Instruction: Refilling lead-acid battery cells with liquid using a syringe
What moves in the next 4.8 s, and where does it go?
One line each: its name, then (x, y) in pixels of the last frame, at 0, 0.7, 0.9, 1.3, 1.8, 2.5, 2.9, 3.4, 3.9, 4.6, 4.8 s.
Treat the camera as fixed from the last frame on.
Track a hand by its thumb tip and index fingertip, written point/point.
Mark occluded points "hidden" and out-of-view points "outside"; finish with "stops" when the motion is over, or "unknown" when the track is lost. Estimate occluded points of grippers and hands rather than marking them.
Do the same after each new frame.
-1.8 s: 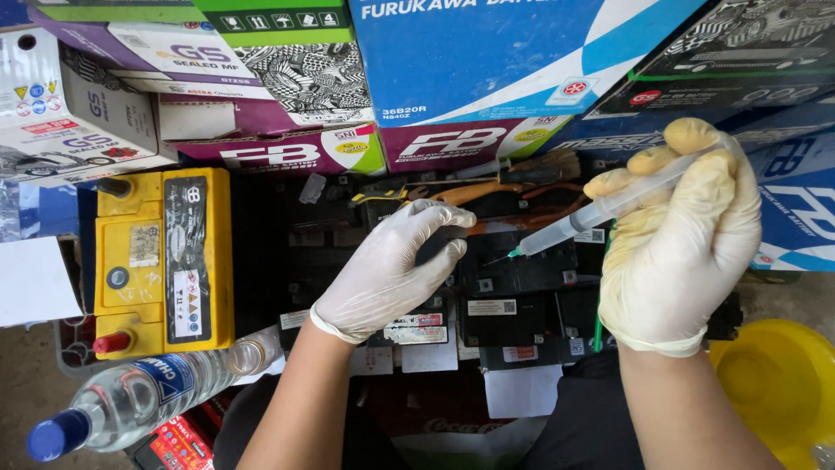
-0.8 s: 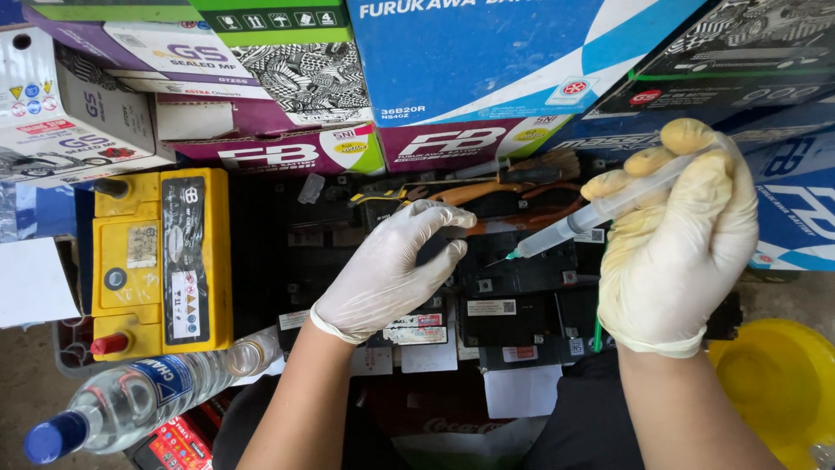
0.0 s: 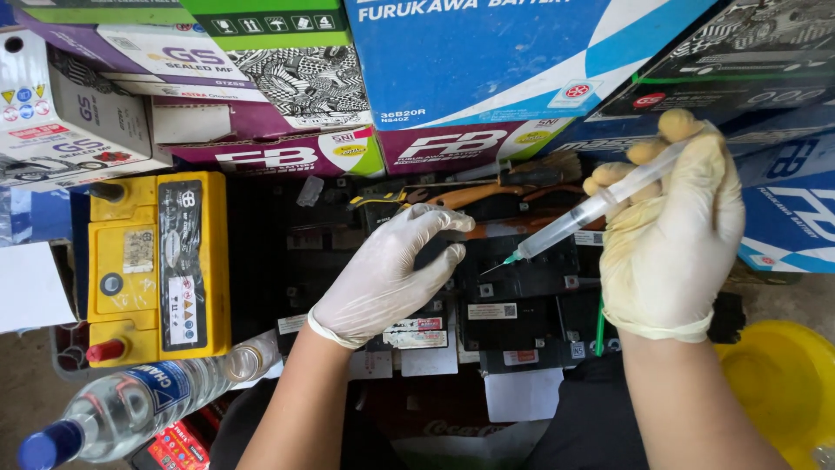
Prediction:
clear plastic syringe with green needle hub: (605, 200) (622, 200) (620, 201) (625, 199) (630, 199) (619, 212) (613, 220) (621, 215) (614, 209) stops
left hand: (453, 255)/(466, 228) (461, 295)/(469, 267) (467, 295)/(470, 270) (452, 280)/(454, 276) (331, 215)/(304, 142) (402, 205)/(403, 174) (468, 219)/(473, 188) (564, 188)/(585, 181) (600, 210)/(635, 211) (601, 210)/(631, 221) (601, 207)/(631, 220)
right hand: (714, 147)/(681, 124) (749, 149)/(713, 121) (744, 150)/(709, 121) (757, 152)/(720, 116) (759, 161)/(729, 118) (738, 177)/(704, 139) (720, 195)/(685, 153) (697, 202)/(665, 157) (685, 196)/(645, 163) (699, 195)/(662, 158) (700, 192)/(653, 156)

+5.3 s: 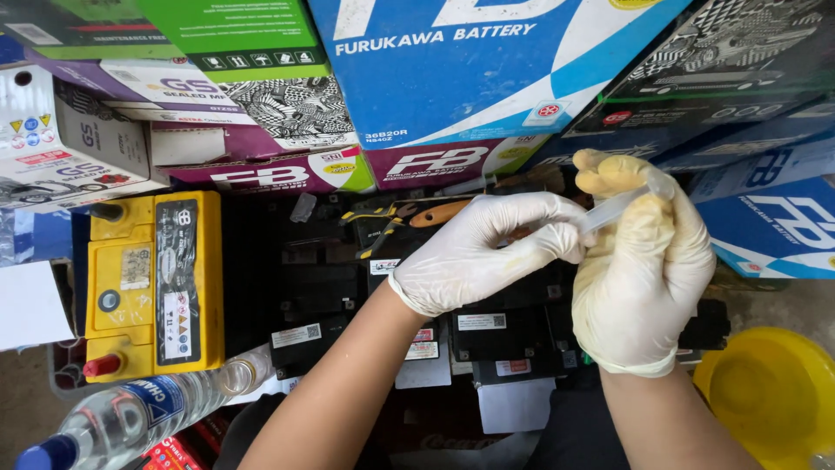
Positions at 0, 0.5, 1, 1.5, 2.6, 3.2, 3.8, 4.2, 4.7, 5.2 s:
clear plastic syringe with green needle hub: (574, 228) (574, 223) (577, 224) (569, 222) (497, 389) (507, 393) (531, 383) (524, 375) (521, 378) (535, 376)
left hand: (567, 239)/(590, 240) (568, 234)/(587, 242) (567, 236)/(593, 228) (556, 230)/(588, 237) (472, 343)/(502, 375) (469, 371)/(498, 361) (477, 333)/(443, 251) (476, 321)/(449, 246) stops
right hand: (644, 203)/(613, 170) (660, 188)/(641, 152) (675, 205)/(635, 170) (665, 197)/(642, 155) (565, 369)/(529, 348) (540, 451)/(501, 397) (568, 428)/(526, 387) (557, 407)/(519, 371) (561, 418)/(522, 374) (572, 397)/(532, 335)

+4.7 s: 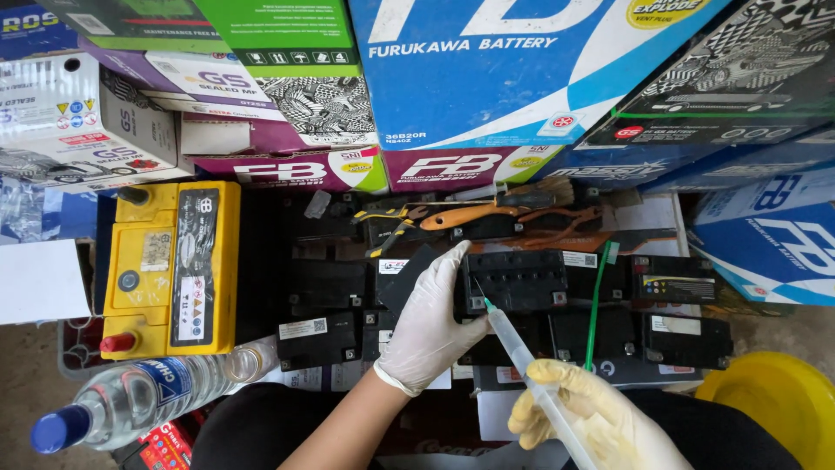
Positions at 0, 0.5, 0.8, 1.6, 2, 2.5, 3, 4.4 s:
clear plastic syringe with green needle hub: (532, 377) (547, 376) (538, 376) (554, 374) (554, 374) (557, 372) (560, 370) (538, 238)
left hand: (491, 322)/(468, 245) (491, 319)/(469, 245) (491, 317)/(468, 247) (490, 321)/(470, 247) (489, 321)/(470, 248) (490, 321)/(470, 247) (490, 321)/(471, 247) (507, 271)/(523, 242)
right hand: (570, 419)/(533, 373) (584, 398)/(546, 336) (571, 399)/(524, 357) (581, 395)/(540, 354) (585, 398)/(543, 353) (587, 397)/(545, 350) (591, 391)/(550, 348) (568, 230)/(555, 164)

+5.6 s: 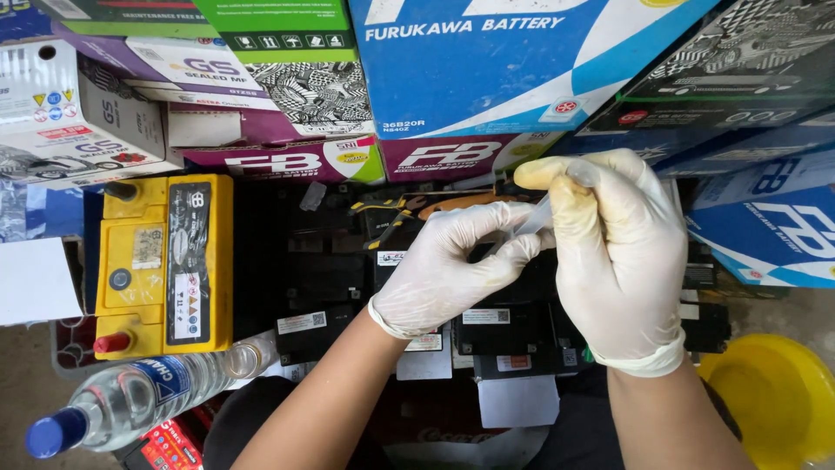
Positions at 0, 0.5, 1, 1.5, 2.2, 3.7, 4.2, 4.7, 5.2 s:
clear plastic syringe with green needle hub: (530, 227) (535, 223) (568, 218) (583, 209) (583, 209) (585, 207) (708, 307) (587, 374) (628, 377)
left hand: (527, 254)/(546, 226) (529, 251)/(555, 211) (570, 245)/(596, 200) (577, 229)/(607, 207) (581, 238)/(592, 220) (557, 218)/(586, 185) (652, 372)/(658, 366) (640, 394)/(661, 413) (680, 406)/(672, 390)
right hand: (553, 188)/(551, 167) (559, 185)/(555, 164) (643, 158)/(608, 154) (667, 142)/(623, 140) (664, 144)/(626, 141) (677, 136)/(636, 125) (809, 331)/(793, 316) (615, 466)/(601, 437) outside/(623, 415)

